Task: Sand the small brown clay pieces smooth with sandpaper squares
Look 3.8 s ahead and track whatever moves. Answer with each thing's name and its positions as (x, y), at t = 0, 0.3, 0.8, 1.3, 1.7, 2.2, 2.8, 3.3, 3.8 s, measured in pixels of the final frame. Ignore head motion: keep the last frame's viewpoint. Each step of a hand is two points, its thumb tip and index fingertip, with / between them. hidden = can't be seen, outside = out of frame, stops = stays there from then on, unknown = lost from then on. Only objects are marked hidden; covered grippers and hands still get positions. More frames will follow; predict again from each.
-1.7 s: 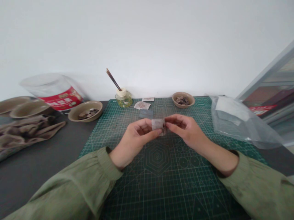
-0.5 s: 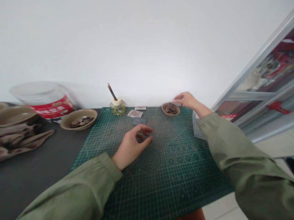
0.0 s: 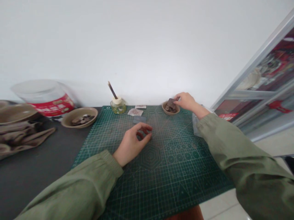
worn brown sandpaper square with grey back: (171, 103) (157, 112) (152, 121) (151, 120) (149, 123) (151, 124) (147, 125) (174, 98) (172, 105)
left hand: (152, 134)/(151, 130) (154, 131)/(150, 121) (150, 127)/(146, 129) (149, 126)/(146, 127) (150, 127)/(147, 128) (151, 129)/(148, 127) (146, 124)/(146, 126) (154, 131)/(152, 127) (153, 131)/(153, 129)
right hand: (172, 102)/(173, 99) (160, 111)/(160, 112) (156, 121)/(157, 120) (158, 118)/(159, 115) (152, 127)/(152, 126) (154, 127)/(152, 120) (153, 133)/(148, 130) (169, 102)/(171, 99) (176, 103)/(175, 102)

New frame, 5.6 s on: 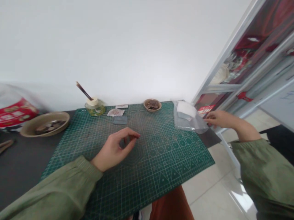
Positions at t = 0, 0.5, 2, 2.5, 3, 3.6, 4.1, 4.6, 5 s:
clear plastic bag of sandpaper: (188, 117) (199, 115) (203, 111) (200, 111) (201, 107) (200, 108) (201, 110) stops
left hand: (138, 139)/(140, 137) (184, 134)/(184, 116) (185, 114)/(185, 116) (185, 111)/(185, 113) (185, 107)/(185, 109) (183, 110)/(184, 111) (184, 113)/(185, 115) stops
right hand: (203, 123)/(205, 122) (203, 118)/(200, 117) unknown

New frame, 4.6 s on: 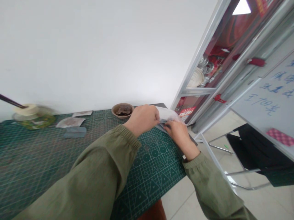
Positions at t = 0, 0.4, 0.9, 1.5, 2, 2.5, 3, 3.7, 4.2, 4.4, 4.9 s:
clear plastic bag of sandpaper: (168, 117) (168, 117) (169, 118) (169, 118) (169, 118) (169, 119) (170, 119) (166, 124) (169, 123) (169, 120) (168, 118)
blue sandpaper square with white back: hidden hidden (166, 123) (167, 123) (169, 123) (172, 129) (172, 130) (175, 133) (171, 131) (167, 126) (167, 126)
left hand: (157, 121)/(157, 121) (157, 121)/(157, 121) (158, 120)/(157, 119) (159, 120)/(158, 119) (156, 120)/(158, 119) (156, 119)/(157, 119) (156, 119)/(157, 119) (155, 128)/(156, 124) (159, 121)/(156, 121) (160, 119)/(156, 120) (157, 117)/(153, 120)
right hand: (164, 127)/(165, 125) (165, 126)/(165, 127) (172, 120)/(170, 121) (173, 120)/(171, 125) (175, 121)/(173, 124) (177, 125)/(178, 129) (178, 126)/(180, 131) (177, 135)/(181, 133) (176, 136)/(175, 134) (171, 134)/(168, 132) (174, 125)/(173, 128)

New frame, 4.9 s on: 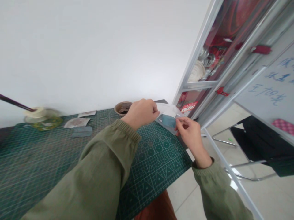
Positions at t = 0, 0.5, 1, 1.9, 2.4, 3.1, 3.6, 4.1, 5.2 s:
blue sandpaper square with white back: (169, 121) (169, 119) (170, 121) (172, 125) (182, 123) (181, 115) (112, 155) (67, 146) (70, 150)
left hand: (159, 113)/(155, 116) (159, 111)/(155, 115) (159, 110)/(154, 114) (157, 115)/(153, 117) (162, 139)/(161, 130) (163, 137)/(161, 128) (105, 163)/(106, 142) (74, 145)/(80, 144) (72, 157)/(74, 155)
right hand: (176, 120)/(174, 123) (177, 122)/(175, 121) (176, 124)/(178, 122) (179, 127)/(180, 125) (185, 126)/(186, 125) (186, 114)/(187, 112) (119, 143)/(117, 141) (88, 141)/(95, 136) (81, 149)/(93, 145)

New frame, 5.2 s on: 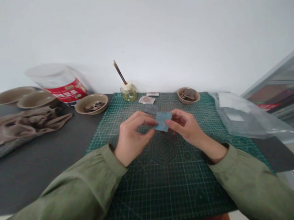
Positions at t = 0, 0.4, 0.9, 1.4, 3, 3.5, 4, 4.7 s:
worn brown sandpaper square with grey back: (189, 94) (189, 94) (189, 94) (189, 94) (190, 90) (169, 109) (163, 121) (163, 122)
blue sandpaper square with white back: (163, 121) (163, 125) (164, 122) (160, 115) (163, 128) (160, 134) stops
left hand: (154, 127)/(156, 126) (161, 122)/(159, 119) (162, 125)/(162, 126) (163, 127)/(162, 123) (158, 127)/(161, 119) (163, 124)/(161, 113) (165, 128)/(161, 132) (163, 125)/(156, 135)
right hand: (164, 122)/(168, 122) (162, 126)/(165, 123) (168, 117)/(167, 116) (167, 116)/(169, 117) (188, 86)/(190, 80) (173, 103)/(177, 105) (165, 124)/(167, 124) (165, 119)/(166, 125)

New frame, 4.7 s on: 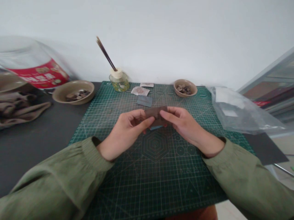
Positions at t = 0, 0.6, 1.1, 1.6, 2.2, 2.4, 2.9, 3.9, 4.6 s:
worn brown sandpaper square with grey back: (156, 116) (155, 117) (151, 106) (152, 114) (150, 118) (150, 119) (152, 119) (152, 115) (152, 118)
left hand: (156, 119)/(148, 129) (155, 119)/(151, 122) (157, 122)/(154, 109) (157, 120)/(157, 117) (158, 121)/(154, 118) (158, 121)/(155, 119) (158, 121)/(154, 120) (155, 117)/(154, 115) (154, 119)/(153, 113)
right hand: (159, 112)/(160, 118) (155, 121)/(158, 122) (157, 123)/(152, 113) (159, 116)/(162, 106) (158, 118)/(157, 116) (159, 117)/(158, 118) (160, 116)/(159, 120) (162, 112)/(158, 107) (157, 117)/(159, 110)

